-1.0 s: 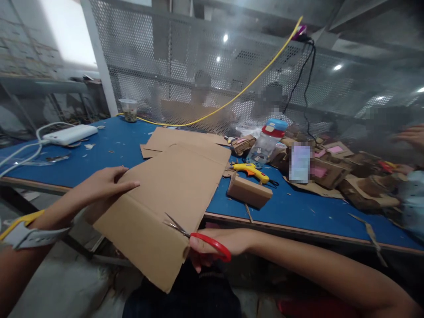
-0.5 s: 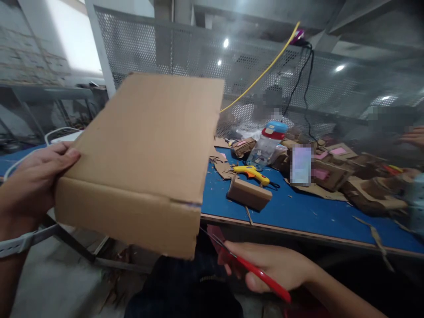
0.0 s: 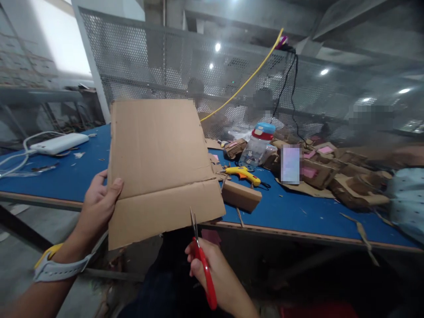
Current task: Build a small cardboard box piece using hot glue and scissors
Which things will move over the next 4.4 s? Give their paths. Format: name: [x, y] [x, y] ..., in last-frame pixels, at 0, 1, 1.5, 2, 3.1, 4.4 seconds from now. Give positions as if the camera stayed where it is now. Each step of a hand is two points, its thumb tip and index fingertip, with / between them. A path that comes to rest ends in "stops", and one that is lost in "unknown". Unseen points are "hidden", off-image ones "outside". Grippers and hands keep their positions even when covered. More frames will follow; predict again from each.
large flat cardboard sheet: [162, 170] [142, 171] [132, 171] [161, 184] [164, 195] [169, 188]
red-handled scissors: [201, 258] [259, 217] [265, 208] [279, 218] [273, 217] [318, 203]
small folded cardboard box piece: [240, 196] [240, 196] [234, 188] [234, 216] [231, 217] [269, 201]
right hand: [190, 261]/[186, 260] [228, 197]/[263, 204] [236, 198]/[262, 193] [247, 242]/[252, 206] [243, 239]/[247, 206] [287, 212]/[291, 194]

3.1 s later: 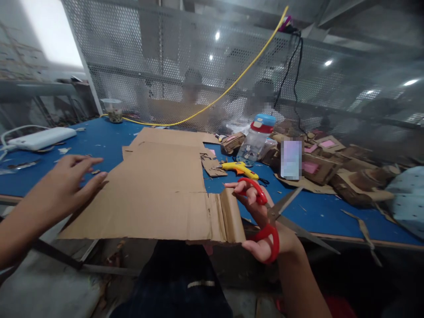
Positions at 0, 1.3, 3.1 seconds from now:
large flat cardboard sheet: [154, 193] [156, 186] [161, 202]
red-handled scissors: [270, 218] [320, 202] [212, 283]
small folded cardboard box piece: [224, 217] [266, 199] [272, 197]
left hand: [113, 178]/[108, 167] [177, 232]/[185, 233] [198, 269]/[204, 256]
right hand: [237, 242]/[242, 206] [286, 211]/[291, 191] [206, 292]/[199, 301]

